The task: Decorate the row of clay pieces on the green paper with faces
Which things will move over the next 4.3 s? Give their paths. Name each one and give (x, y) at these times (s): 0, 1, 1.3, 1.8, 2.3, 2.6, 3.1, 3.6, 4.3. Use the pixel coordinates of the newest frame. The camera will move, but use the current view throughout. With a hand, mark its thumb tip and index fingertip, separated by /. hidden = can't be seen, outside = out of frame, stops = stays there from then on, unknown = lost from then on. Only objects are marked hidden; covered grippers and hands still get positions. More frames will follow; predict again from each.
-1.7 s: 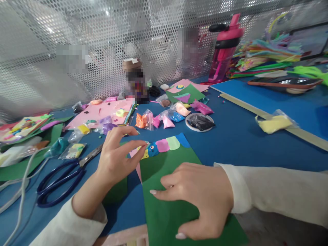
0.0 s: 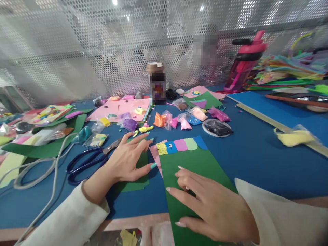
left hand: (151, 165)/(153, 148) (159, 190)/(166, 152) (162, 192)/(170, 151) (164, 192)/(171, 153) (164, 188)/(169, 151) (165, 188)/(171, 154) (165, 189)/(171, 156) (154, 160)/(157, 148) (162, 176)/(172, 154)
right hand: (180, 223)/(168, 192) (192, 222)/(188, 211) (185, 198)/(186, 200) (184, 207)/(185, 203) (183, 206)/(186, 204) (184, 209)/(188, 204) (186, 198)/(190, 207) (187, 211)/(186, 206) (188, 211)/(181, 202)

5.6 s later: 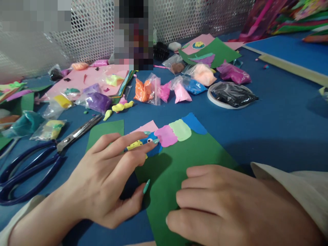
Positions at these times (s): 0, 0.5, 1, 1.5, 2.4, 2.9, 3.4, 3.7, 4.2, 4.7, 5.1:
left hand: (140, 182)/(149, 163) (119, 169)/(125, 164) (135, 181)/(155, 161) (144, 171)/(154, 167) (128, 171)/(141, 172) (141, 170)/(145, 176) (137, 161)/(141, 172) (135, 164)/(146, 164) (139, 163)/(142, 174) (130, 155)/(137, 162) (156, 154)/(169, 159)
right hand: (180, 240)/(173, 228) (175, 182)/(184, 188) (180, 161)/(162, 181) unknown

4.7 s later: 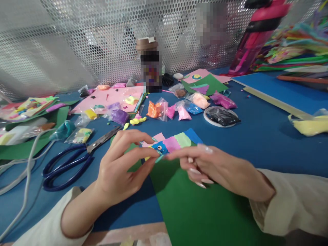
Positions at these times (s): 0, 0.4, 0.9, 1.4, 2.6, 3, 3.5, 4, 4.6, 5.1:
left hand: (153, 152)/(158, 155) (170, 151)/(178, 152) (174, 149)/(180, 146) (177, 164)/(166, 162) (172, 156)/(186, 156) (176, 158)/(187, 160) (170, 147)/(183, 141) (176, 151)/(183, 151) (172, 154)/(182, 152) (173, 160)/(187, 152)
right hand: (190, 146)/(164, 159) (198, 127)/(171, 136) (220, 126)/(175, 126) (236, 104)/(175, 123) (185, 152)/(185, 170) (184, 155)/(189, 172) (188, 143)/(180, 156) (189, 143)/(185, 157) (187, 150)/(180, 159) (189, 150)/(192, 165)

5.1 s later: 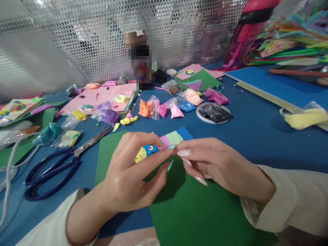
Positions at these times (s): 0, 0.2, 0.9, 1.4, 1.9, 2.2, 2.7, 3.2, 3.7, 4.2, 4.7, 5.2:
left hand: (161, 163)/(175, 155) (161, 162)/(175, 153) (159, 160)/(176, 153) (161, 160)/(178, 155) (158, 159)/(176, 153) (156, 163)/(178, 153) (148, 155)/(163, 155) (152, 151)/(165, 143) (154, 154)/(169, 146) (154, 152)/(168, 146) (152, 153)/(172, 140) (145, 161)/(163, 165)
right hand: (178, 151)/(181, 168) (177, 154)/(178, 171) (175, 153)/(176, 166) (175, 156)/(170, 164) (175, 155)/(173, 166) (174, 155)/(169, 164) (175, 157)/(168, 166) (176, 157)/(167, 166) (178, 160)/(170, 169) (176, 157)/(168, 167) (173, 160)/(169, 164) (174, 150)/(172, 168)

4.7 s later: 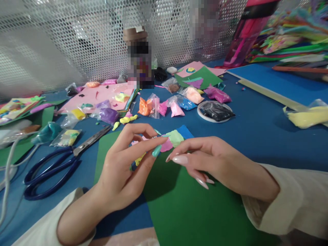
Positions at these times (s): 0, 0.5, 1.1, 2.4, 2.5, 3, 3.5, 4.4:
tiny pale pink clay bit: hidden hidden hidden hidden hidden (176, 143) (187, 133) (177, 151)
left hand: (151, 152)/(172, 139) (144, 160)/(162, 165) (162, 161)/(172, 159) (157, 166)/(179, 153) (158, 174)/(182, 150) (149, 155)/(160, 148) (172, 174)/(174, 152) (158, 177)/(164, 170)
right hand: (173, 159)/(169, 163) (174, 150)/(172, 168) (174, 152)/(175, 169) (179, 143)/(181, 170) (184, 133)/(176, 162) (198, 117)/(170, 137) (203, 114)/(182, 124) (209, 146)/(177, 141)

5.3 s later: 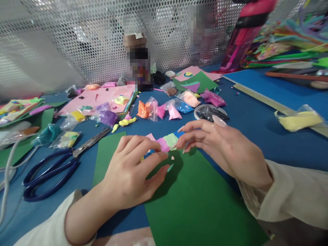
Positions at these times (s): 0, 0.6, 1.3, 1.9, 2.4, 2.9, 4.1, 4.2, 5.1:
tiny pale pink clay bit: (173, 158) (175, 159) hidden hidden hidden (161, 163) hidden hidden hidden
left hand: (164, 164)/(167, 158) (170, 160)/(173, 163) (163, 162)/(170, 158) (163, 159)/(169, 159) (158, 157)/(160, 156) (156, 162)/(158, 162) (157, 160)/(167, 160) (157, 160)/(167, 160) (156, 165)/(169, 164)
right hand: (206, 118)/(184, 132) (195, 120)/(181, 136) (177, 130)/(173, 155) (167, 150)/(175, 170) (176, 140)/(183, 162) (175, 149)/(185, 175) (170, 155)/(185, 185) (171, 156)/(186, 186) (181, 152)/(184, 183)

